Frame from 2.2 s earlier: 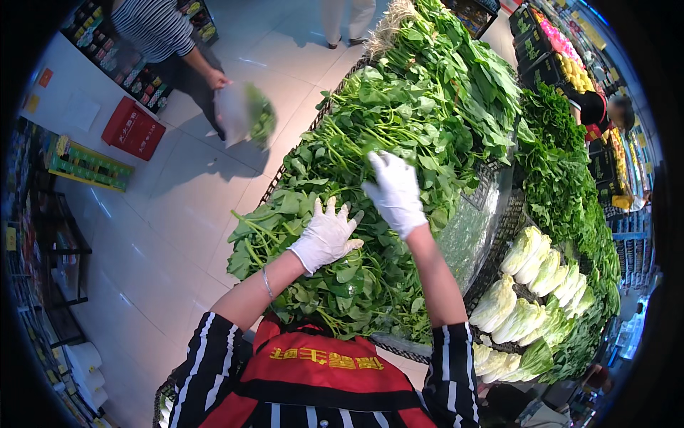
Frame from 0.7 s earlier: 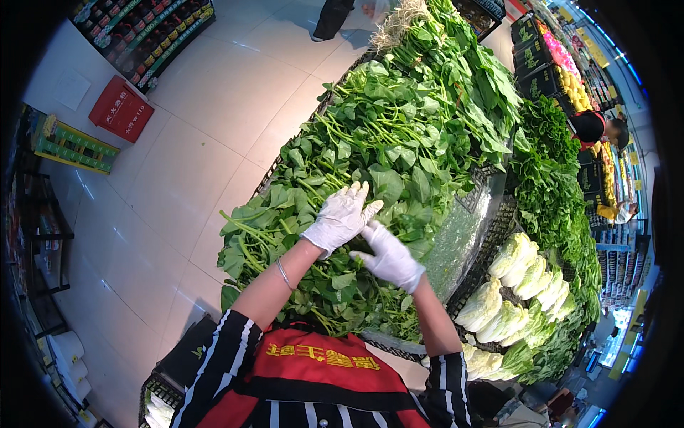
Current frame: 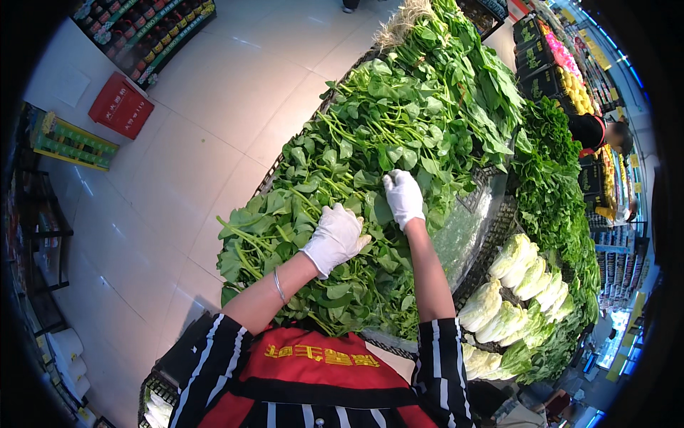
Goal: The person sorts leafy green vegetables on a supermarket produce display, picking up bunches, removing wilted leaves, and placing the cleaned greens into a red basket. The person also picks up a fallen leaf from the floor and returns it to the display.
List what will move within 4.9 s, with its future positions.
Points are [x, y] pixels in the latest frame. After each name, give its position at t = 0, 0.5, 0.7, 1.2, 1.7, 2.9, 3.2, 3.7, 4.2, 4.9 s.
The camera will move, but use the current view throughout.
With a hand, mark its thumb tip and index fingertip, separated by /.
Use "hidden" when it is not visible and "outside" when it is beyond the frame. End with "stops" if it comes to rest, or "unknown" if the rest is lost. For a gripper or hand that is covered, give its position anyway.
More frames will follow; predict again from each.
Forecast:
bunch of leafy green stems: hidden hidden [402, 170] [458, 190] [440, 202] [438, 231] [450, 238] [384, 170] [356, 175] hidden
left hand: [368, 239]/[351, 226] [370, 231]/[358, 211] [374, 224]/[368, 180] [370, 226]/[356, 192] [375, 212]/[362, 171] [378, 220]/[373, 174] [363, 232]/[361, 193] [363, 243]/[361, 206] [370, 243]/[352, 217] [372, 231]/[371, 185]
right hand: [383, 176]/[390, 177] [380, 178]/[393, 169] [390, 181]/[394, 171] [475, 189]/[471, 182] [463, 200]/[452, 191] [458, 233]/[460, 249] [468, 242]/[477, 242] [394, 174]/[394, 152] [372, 193]/[375, 168] [384, 192]/[381, 168]

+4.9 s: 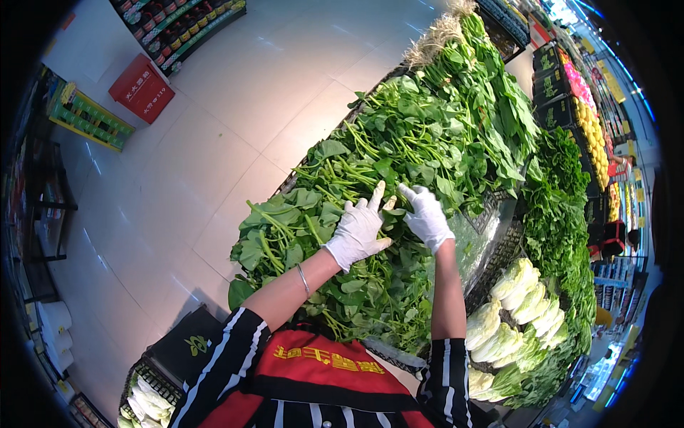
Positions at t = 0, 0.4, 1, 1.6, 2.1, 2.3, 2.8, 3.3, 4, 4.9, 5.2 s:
left hand: [387, 241]/[390, 197] [390, 245]/[376, 217] [397, 248]/[388, 219] [392, 246]/[388, 209] [383, 193]/[376, 173] [307, 138]/[311, 128] [286, 155]/[295, 150] [346, 182]/[368, 172] [388, 218]/[388, 190] [371, 211]/[373, 188] [371, 214]/[375, 189]
right hand: [402, 205]/[401, 182] [336, 163]/[337, 159] [340, 174]/[343, 168] [459, 158]/[450, 151] [424, 327]/[426, 325] [425, 334]/[428, 335] [413, 339]/[416, 338] [396, 342]/[399, 341] [378, 358]/[378, 355] [368, 342]/[366, 343] [369, 341]/[368, 343]

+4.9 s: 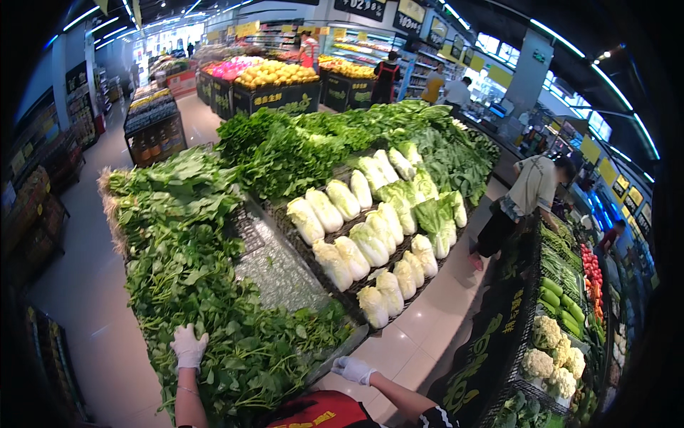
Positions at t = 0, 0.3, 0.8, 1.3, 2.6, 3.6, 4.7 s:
bunch of sweet potato greens: hidden hidden hidden hidden [185, 300] [194, 330] [219, 332]
left hand: [206, 338]/[191, 329] [207, 338]/[191, 327] [207, 340]/[192, 329] [209, 341]/[193, 331] [221, 337]/[202, 327] [169, 358]/[175, 358] [208, 334]/[211, 335]
right hand: [331, 370]/[335, 370] [330, 368]/[336, 369] [330, 368]/[337, 369] [331, 370]/[338, 369] [192, 297]/[183, 283] [189, 291]/[191, 287] [227, 347]/[221, 325]

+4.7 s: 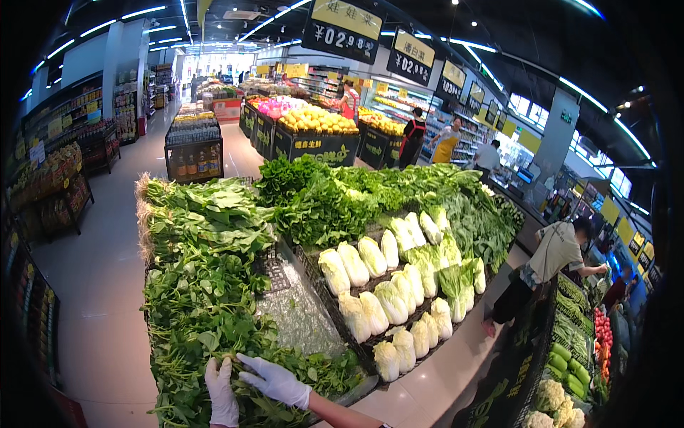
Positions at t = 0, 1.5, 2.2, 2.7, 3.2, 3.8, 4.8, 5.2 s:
bunch of sweet potato greens: [237, 358] [262, 378] [257, 380] [267, 375] [268, 372] [269, 370] [262, 387] [254, 386]
left hand: [226, 358]/[229, 360] [261, 370]/[269, 366] [249, 361]/[260, 361] [258, 355]/[271, 358] [252, 350]/[264, 348] [256, 349]/[266, 347] [228, 351]/[269, 356] [219, 364]/[250, 347]
right hand: [243, 374]/[240, 353] [277, 355]/[262, 345] [269, 360]/[264, 354] [279, 356]/[276, 349] [285, 366]/[286, 360] [316, 339]/[314, 342] [288, 364]/[281, 349] [257, 360]/[251, 353]

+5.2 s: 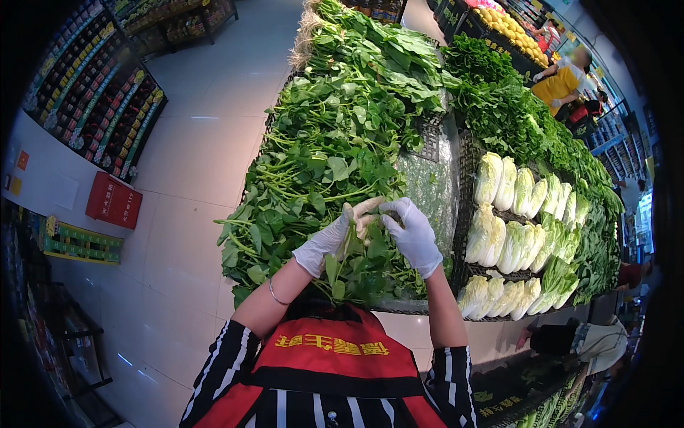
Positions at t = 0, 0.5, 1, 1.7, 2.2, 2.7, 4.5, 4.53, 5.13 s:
bunch of sweet potato greens: [361, 244] [359, 231] [316, 178] [337, 177] [337, 177] [337, 177] hidden hidden hidden
bunch of long-stemmed greens: hidden hidden hidden hidden hidden hidden [340, 129] [343, 131] [331, 200]
left hand: [346, 202]/[381, 200] [347, 189]/[371, 200] [289, 163]/[298, 157] [319, 199]/[314, 177] [315, 199]/[310, 176] [318, 194]/[312, 165] [316, 163]/[314, 160] [316, 163]/[310, 163] [302, 184]/[312, 184]
right hand: [383, 218]/[383, 207] [361, 221]/[368, 216] [330, 181]/[326, 158] [357, 152]/[367, 160] [423, 197]/[423, 200] [376, 157]/[384, 135] [361, 141]/[364, 132] [360, 147]/[364, 138] [357, 219]/[348, 200]

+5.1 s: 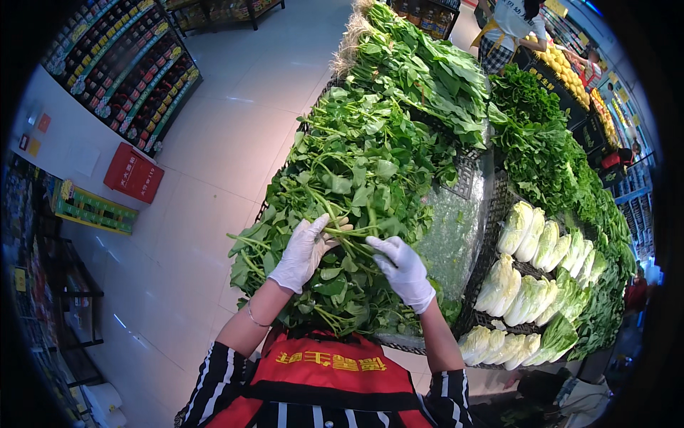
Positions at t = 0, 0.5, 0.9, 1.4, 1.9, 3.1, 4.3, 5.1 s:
bunch of long-stemmed greens: [353, 235] [364, 254] [329, 250] [318, 259] [324, 235] [348, 273] [363, 251] [480, 300]
left hand: [325, 214]/[336, 214] [314, 236]/[317, 232] [292, 233]/[308, 239] [295, 252]/[310, 252] [263, 220]/[287, 220] [317, 268]/[330, 264] [364, 254]/[367, 243] [438, 307]/[445, 296]
right hand: [376, 260]/[371, 239] [426, 255]/[429, 228] [372, 271]/[364, 252] [322, 278]/[325, 263] [438, 243]/[446, 231] [366, 265]/[364, 264] [369, 249]/[372, 253] [553, 282]/[541, 276]

